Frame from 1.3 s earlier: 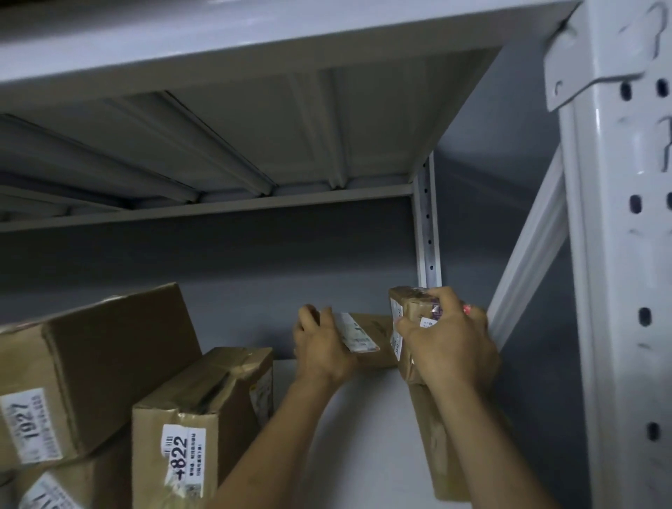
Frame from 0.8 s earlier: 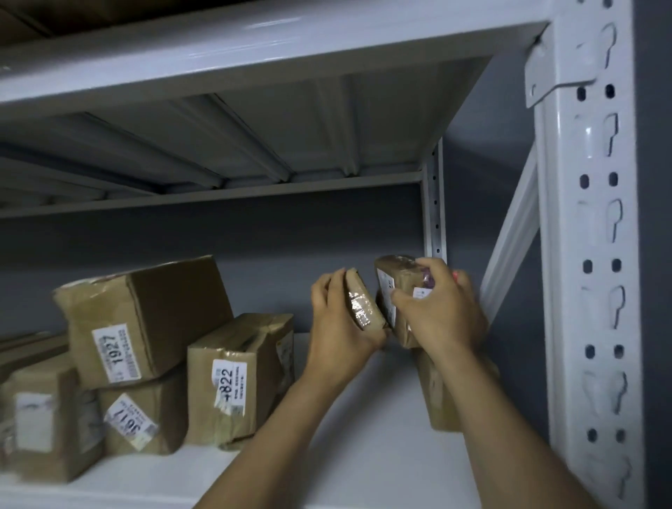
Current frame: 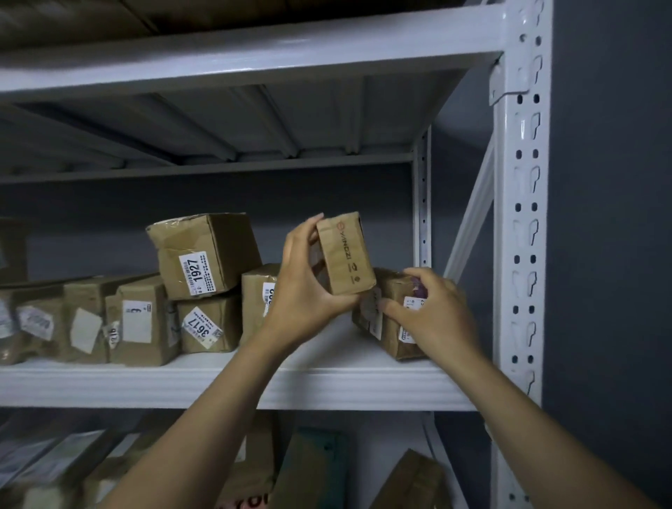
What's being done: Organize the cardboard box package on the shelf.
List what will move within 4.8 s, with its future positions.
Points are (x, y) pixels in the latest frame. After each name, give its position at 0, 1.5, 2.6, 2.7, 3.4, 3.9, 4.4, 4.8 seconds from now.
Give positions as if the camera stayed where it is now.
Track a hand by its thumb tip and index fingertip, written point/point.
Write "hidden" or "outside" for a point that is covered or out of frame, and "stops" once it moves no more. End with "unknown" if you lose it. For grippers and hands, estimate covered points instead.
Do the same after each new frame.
long cardboard box labeled 3347: (344, 254) (376, 274) (623, 302) (590, 353) (382, 326) (360, 316) (358, 322) (358, 322)
cardboard box with red tape labeled 3004: (394, 313) (306, 335) (306, 335) (306, 335) (323, 318) (316, 317) (308, 314) (308, 314)
long cardboard box labeled 7431: (425, 309) (425, 309) (425, 309) (425, 309) (425, 309) (425, 309) (414, 299) (412, 297)
left hand: (366, 293)/(327, 216) (261, 323)/(242, 250) (510, 349)/(472, 264) (499, 366)/(483, 284) (333, 306)/(328, 256) (323, 308)/(327, 267) (361, 312)/(365, 280) (362, 309)/(363, 278)
right hand: (378, 299)/(401, 270) (436, 285)/(464, 276) outside/(629, 269) outside/(598, 303) (381, 316)/(399, 282) (355, 313)/(366, 285) (411, 283)/(428, 274) (416, 296)/(434, 277)

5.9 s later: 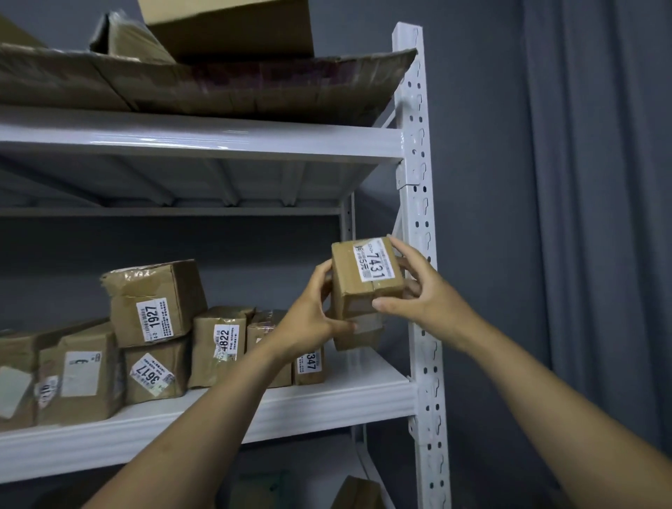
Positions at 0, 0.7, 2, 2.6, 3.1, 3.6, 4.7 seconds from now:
long cardboard box labeled 7431: (365, 281) (379, 317) (340, 363) (338, 352) stops
worn cardboard box labeled 1927: (153, 301) (153, 301) (153, 301) (141, 302) (145, 254) (340, 262) (365, 343)
left hand: (358, 327)/(346, 259) (372, 354)/(365, 286) (268, 324)/(270, 288) (128, 313)/(99, 268) (152, 296)/(136, 242) (299, 323)/(296, 288) (331, 348)/(332, 332)
right hand: (371, 305)/(387, 233) (363, 332)/(388, 279) (300, 337)/(308, 310) (167, 316)/(175, 264) (128, 274)/(188, 231) (338, 272)/(372, 238) (351, 326)/(372, 302)

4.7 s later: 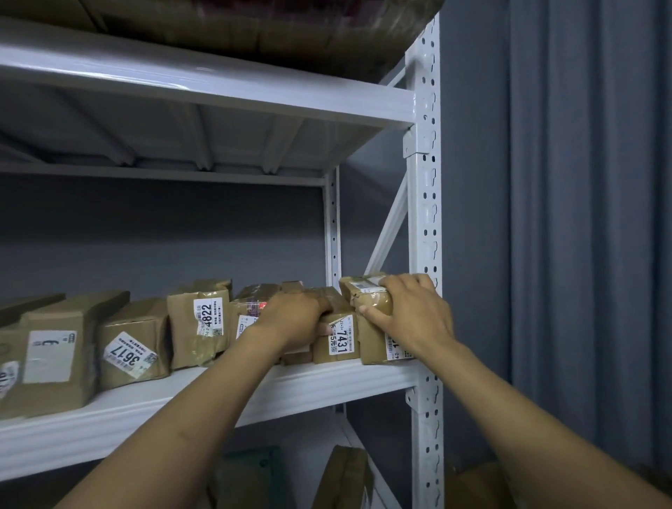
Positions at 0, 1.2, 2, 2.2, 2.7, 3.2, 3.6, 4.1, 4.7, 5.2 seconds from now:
worn cardboard box labeled 1927: (378, 318) (358, 345) hidden hidden hidden hidden hidden hidden hidden hidden
left hand: (335, 323)/(333, 307) outside outside outside outside outside outside outside outside outside
right hand: (360, 301)/(378, 276) outside/(37, 402) outside outside outside outside outside outside outside outside

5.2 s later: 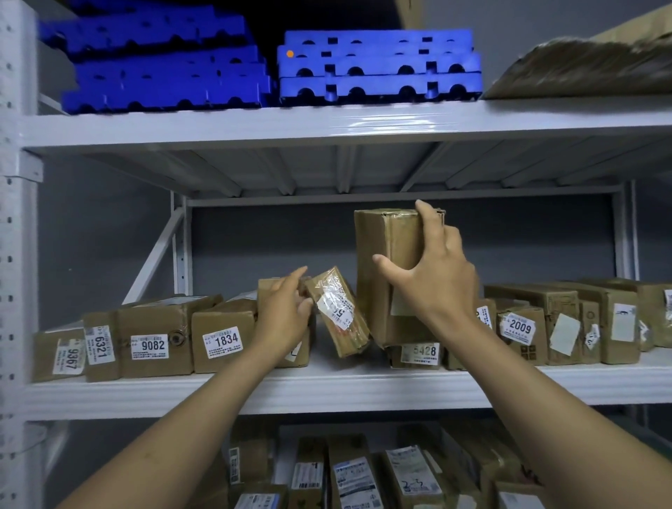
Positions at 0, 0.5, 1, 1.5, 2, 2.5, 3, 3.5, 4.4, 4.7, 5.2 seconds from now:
tall cardboard box with blank white sticker: (399, 276) (382, 276) (392, 273) (367, 301) (366, 316) (366, 316) (366, 317) (365, 316) (363, 317) (365, 312) (365, 312)
flat taped cardboard box labeled 5611: (338, 312) (326, 323) (322, 329) (319, 330) (323, 330) (344, 333) stops
small cardboard box labeled 5428: (417, 354) (417, 354) (417, 354) (417, 354) (417, 354) (417, 354) (417, 340) stops
left hand: (308, 298)/(304, 262) (330, 307)/(318, 263) (337, 318)/(326, 277) (334, 316)/(326, 278) (333, 310)/(328, 275) (375, 302)/(369, 245) (373, 304)/(370, 249) (370, 302)/(368, 250) (370, 305)/(367, 251) (389, 319)/(362, 248) (420, 330)/(403, 292)
right hand: (378, 255)/(421, 201) (360, 252)/(406, 210) (399, 240)/(444, 241) (335, 290)/(375, 245) (369, 303)/(392, 242) (417, 328)/(407, 309) (408, 337)/(407, 312) (419, 343)/(399, 321) (400, 321)/(385, 310) (442, 311)/(421, 285) (452, 330)/(439, 289)

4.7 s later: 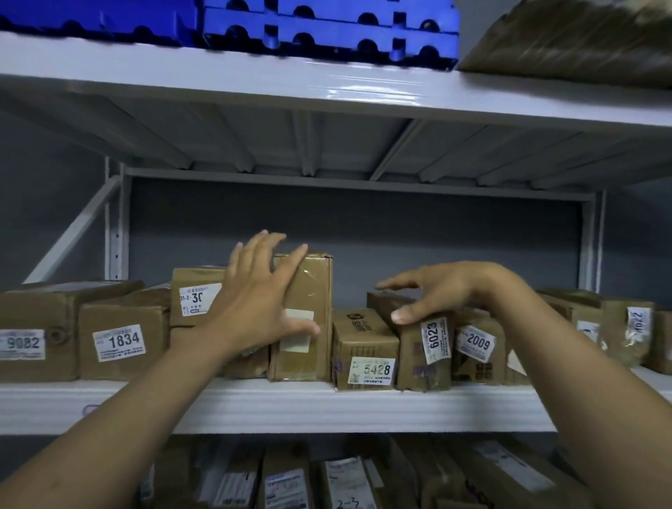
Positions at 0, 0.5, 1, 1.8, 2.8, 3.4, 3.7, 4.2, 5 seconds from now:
narrow cardboard box labeled 6023: (422, 346) (420, 347) (408, 344) (408, 331) stops
left hand: (325, 326)/(303, 238) (362, 342)/(348, 294) (340, 336)/(335, 254) (125, 326)/(111, 276) (24, 303)/outside outside outside outside (16, 309)/(36, 255)
right hand: (388, 320)/(372, 287) (399, 343)/(392, 293) (353, 345)/(369, 308) (197, 329)/(214, 289) (151, 356)/(165, 314) outside outside outside (49, 325)/(72, 295)

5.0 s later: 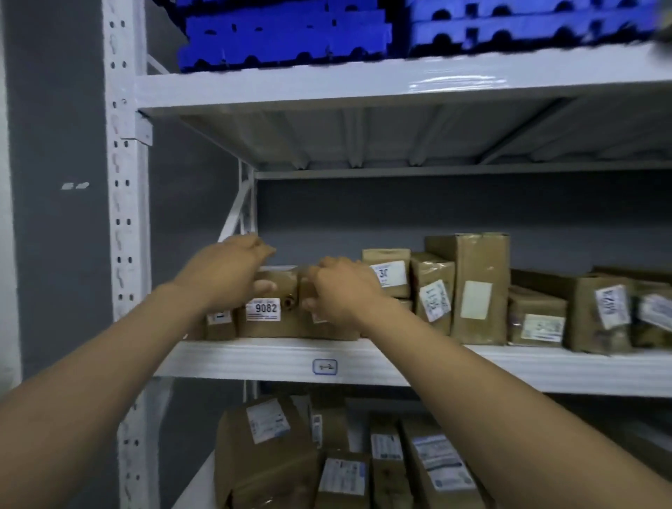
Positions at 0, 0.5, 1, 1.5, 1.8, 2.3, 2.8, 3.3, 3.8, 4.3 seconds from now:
left hand: (280, 283)/(279, 242) (544, 330)/(529, 296) outside outside outside outside outside outside outside outside
right hand: (302, 295)/(305, 273) (588, 350)/(589, 330) outside outside outside outside outside outside outside outside

